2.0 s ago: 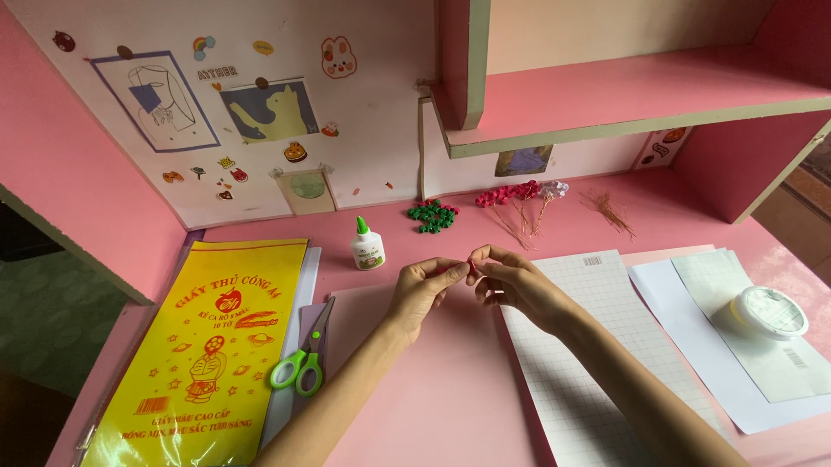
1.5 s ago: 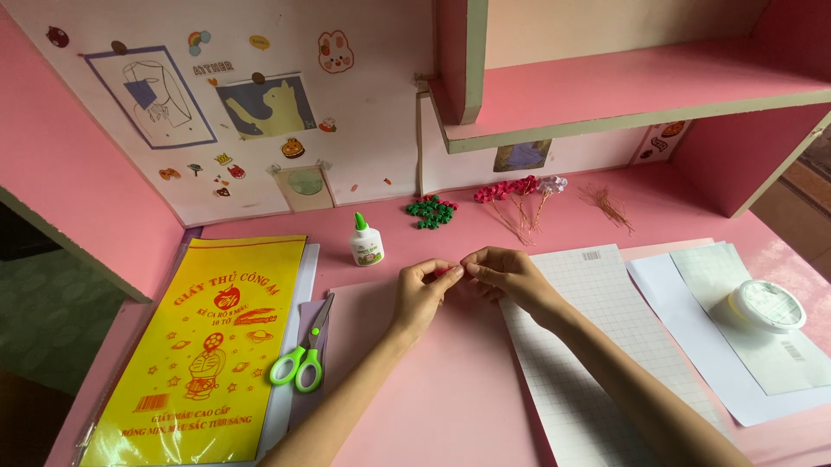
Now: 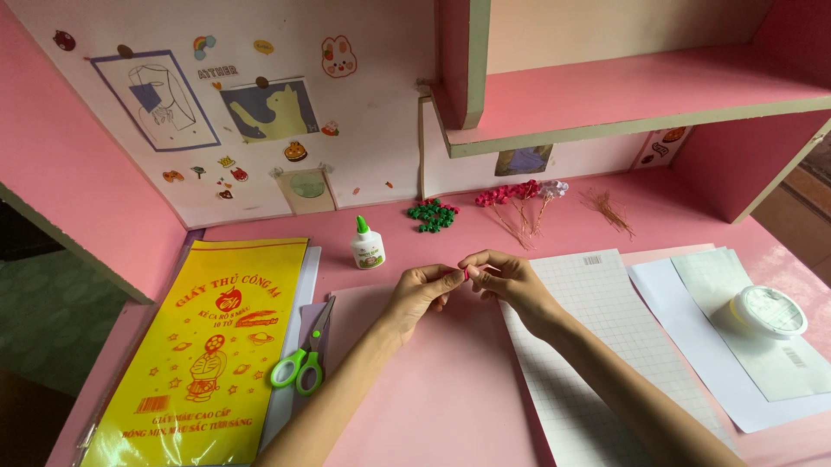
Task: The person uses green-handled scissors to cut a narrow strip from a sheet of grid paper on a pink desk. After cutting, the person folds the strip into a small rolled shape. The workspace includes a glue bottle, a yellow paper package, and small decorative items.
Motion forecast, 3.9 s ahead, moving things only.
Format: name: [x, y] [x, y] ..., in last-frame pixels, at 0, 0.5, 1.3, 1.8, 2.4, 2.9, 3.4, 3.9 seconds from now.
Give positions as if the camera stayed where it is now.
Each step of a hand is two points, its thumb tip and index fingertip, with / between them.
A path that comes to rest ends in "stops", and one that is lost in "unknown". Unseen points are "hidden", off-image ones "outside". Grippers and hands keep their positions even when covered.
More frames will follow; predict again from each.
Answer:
left hand: [461, 271]/[463, 277] [465, 271]/[459, 278] [462, 290]/[457, 258] [461, 271]/[464, 269] [441, 264]/[458, 263] [465, 266]/[465, 268] [458, 263]/[462, 270] [467, 270]/[465, 281]

